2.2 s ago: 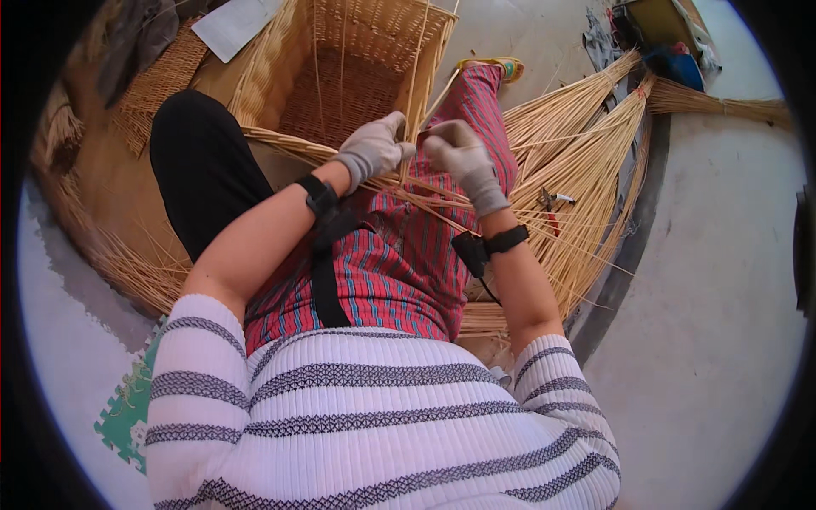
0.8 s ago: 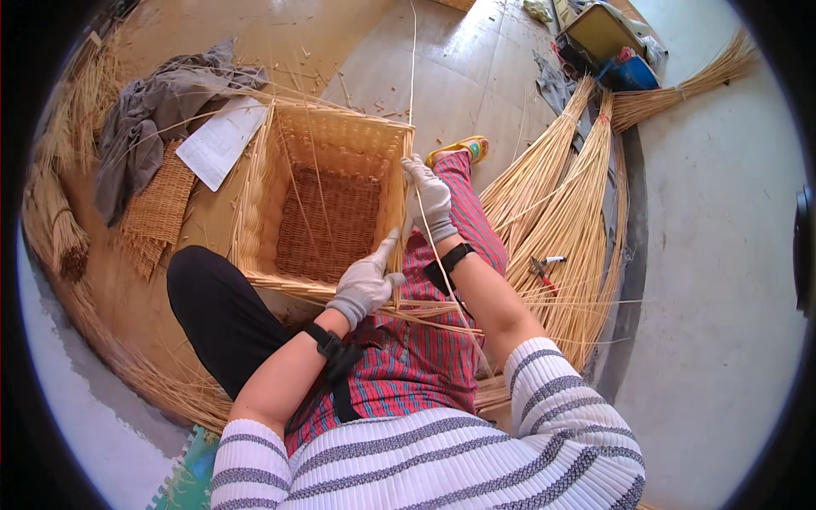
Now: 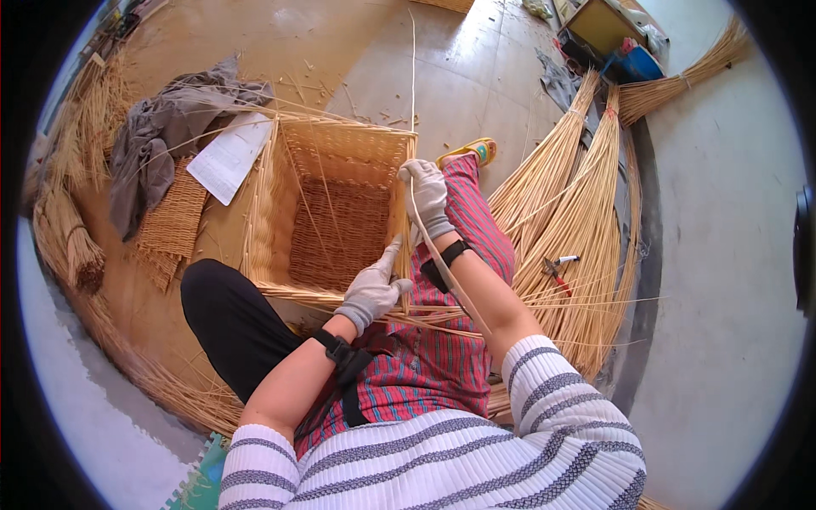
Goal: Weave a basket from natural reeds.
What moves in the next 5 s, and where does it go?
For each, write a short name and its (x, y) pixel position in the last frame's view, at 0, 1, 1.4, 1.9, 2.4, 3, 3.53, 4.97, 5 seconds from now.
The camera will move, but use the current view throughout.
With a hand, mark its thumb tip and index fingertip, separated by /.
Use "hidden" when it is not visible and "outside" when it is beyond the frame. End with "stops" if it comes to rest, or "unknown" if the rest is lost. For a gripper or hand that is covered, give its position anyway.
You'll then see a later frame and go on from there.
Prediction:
long thin reed strand: (428, 240) (390, 222) (345, 249) (341, 258) (364, 245) (422, 228) (428, 178) hidden hidden
left hand: (407, 286)/(395, 240) (397, 263)/(393, 231) (363, 207)/(374, 186) (359, 246)/(372, 236) (393, 222)/(393, 211) (373, 284)/(402, 259) (375, 278)/(402, 258) (372, 287)/(372, 280) (372, 288)/(373, 280)
right hand: (406, 176)/(403, 172) (374, 282)/(411, 238) (359, 325)/(368, 280) (353, 330)/(359, 296) (424, 239)/(422, 225) (459, 165)/(455, 159) (416, 226)/(435, 219) (391, 308)/(379, 271) (393, 306)/(380, 268)

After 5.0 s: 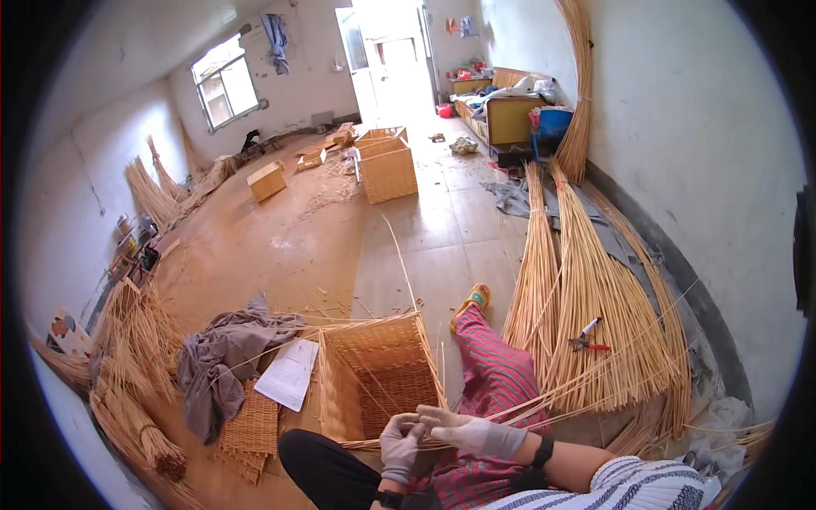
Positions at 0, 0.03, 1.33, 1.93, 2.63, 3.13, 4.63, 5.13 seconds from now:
white work glove: hidden hidden (466, 428) (470, 430) (464, 434) (451, 437) (389, 381) (451, 421)
left hand: (425, 426)/(423, 421) (424, 425)/(423, 420) (427, 427)/(423, 421) (426, 424)/(421, 414) (436, 428)/(435, 416) (405, 420)/(399, 418) (393, 373)/(393, 363) (392, 390)/(403, 374)
right hand: (436, 429)/(421, 410) (437, 427)/(421, 407) (425, 426)/(418, 413) (431, 426)/(423, 421) (437, 415)/(413, 413) (424, 423)/(405, 427) (412, 372)/(411, 341) (420, 372)/(410, 374)

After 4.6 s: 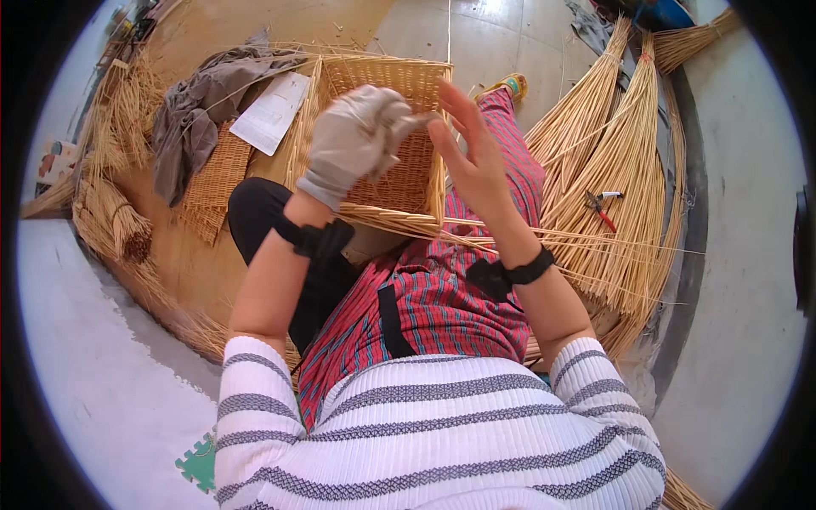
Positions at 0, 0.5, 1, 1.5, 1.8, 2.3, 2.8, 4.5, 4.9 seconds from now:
long thin reed strand: hidden hidden hidden hidden hidden hidden hidden (544, 233) (517, 228)
white work glove: (389, 130) (445, 213) (484, 182) (467, 206) (489, 216) (581, 138) (640, 342) hidden hidden
white work glove: hidden (386, 192) (418, 201) (416, 201) (430, 197) (553, 97) (600, 331) hidden hidden
left hand: (398, 122)/(403, 108) (387, 144)/(410, 128) (423, 154)/(474, 145) (452, 161)/(459, 145) (463, 149)/(475, 133) (367, 175)/(407, 161) (385, 162)/(397, 127) (411, 231)/(415, 200) (436, 232)/(434, 182)
right hand: (428, 127)/(442, 85) (433, 133)/(418, 131) (478, 121)/(479, 123) (463, 144)/(458, 145) (474, 146)/(463, 150) (594, 84)/(588, 91) (675, 290)/(662, 291) (547, 257)/(540, 250) (472, 227)/(475, 222)

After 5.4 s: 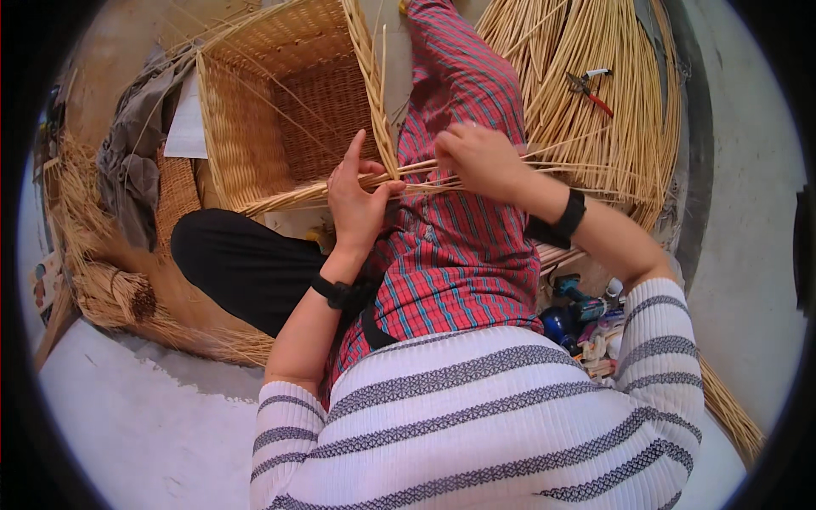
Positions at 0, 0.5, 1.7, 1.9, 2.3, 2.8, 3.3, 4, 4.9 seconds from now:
rectangular woven reed basket: (293, 105) (295, 123) (301, 123) (301, 123) (300, 121) (302, 117) (299, 118) stops
long thin reed strand: (472, 153) (381, 102) (395, 94) (417, 76) (486, 80) (402, 117) (312, 98) (401, 100) (367, 110)
left hand: (394, 184)/(363, 130) (390, 226)/(368, 164) (391, 121)/(371, 93) (390, 119)/(368, 90) (379, 93)/(377, 93) (385, 87)/(381, 95) (400, 103)/(390, 85) (395, 104)/(391, 86) (359, 106)/(353, 107)
right hand: (444, 161)/(445, 152) (388, 139)/(368, 117) (390, 98)/(393, 72) (400, 87)/(415, 67) (406, 79)/(406, 68) (418, 118)/(409, 106) (334, 101)/(316, 96) (405, 106)/(413, 103) (365, 115)/(371, 93)

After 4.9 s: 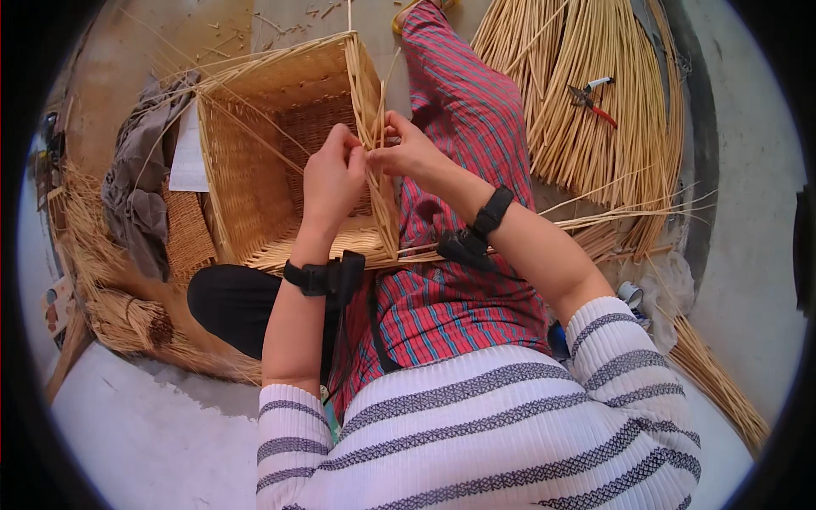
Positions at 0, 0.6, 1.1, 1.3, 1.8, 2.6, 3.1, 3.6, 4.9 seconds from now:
rectangular woven reed basket: (296, 153) (295, 150) (294, 151) (293, 152) (291, 153) (294, 177) (291, 167) stops
long thin reed strand: (366, 150) (366, 143) (369, 144) (368, 150) (369, 146) (382, 170) (387, 155) (374, 127) (389, 144)
left hand: (358, 149)/(352, 149) (362, 144)/(358, 144) (368, 139)/(369, 148) (368, 143)/(369, 154) (373, 134)/(372, 142) (387, 253)/(360, 246) (383, 245)/(365, 242) (381, 147)/(351, 100) (373, 144)/(349, 103)
right hand: (364, 157)/(369, 131) (367, 154)/(371, 129) (381, 138)/(378, 131) (381, 227)/(409, 209) (376, 223)/(394, 200) (374, 187)/(396, 186) (381, 161)/(399, 170) (372, 109)/(374, 103) (379, 122)/(384, 113)

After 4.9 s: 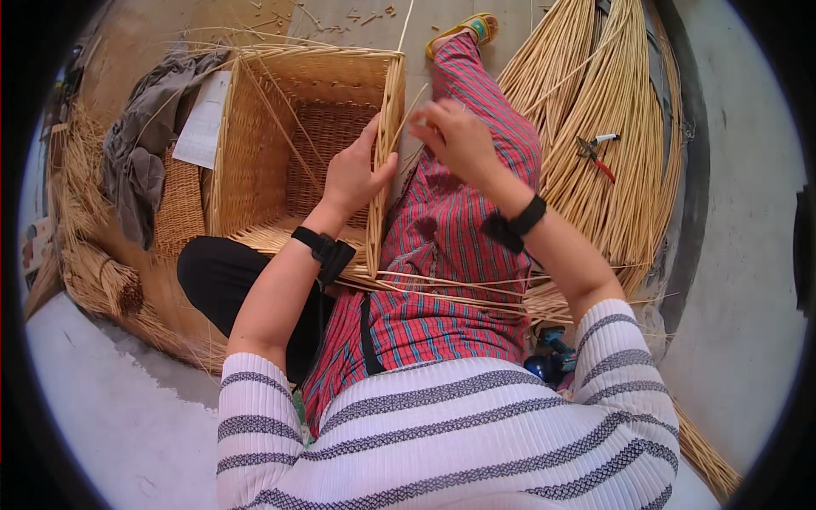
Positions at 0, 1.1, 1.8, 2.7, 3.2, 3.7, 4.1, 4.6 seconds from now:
long thin reed strand: (411, 159) (418, 131) (400, 126) (368, 145) (376, 143) (377, 147) (384, 143) (385, 135)
left hand: (394, 157)/(380, 112) (412, 144)/(402, 141) (389, 131)/(386, 127) (369, 129)/(365, 133) (378, 133)/(377, 143) (380, 131)/(378, 139) (387, 134)/(371, 142) (391, 135)/(396, 128)
right hand: (406, 136)/(411, 130) (424, 133)/(432, 122) (404, 126)/(410, 126) (369, 141)/(381, 125) (370, 159)/(393, 119) (352, 223)/(383, 202) (388, 160)/(394, 154) (395, 103)/(394, 106)

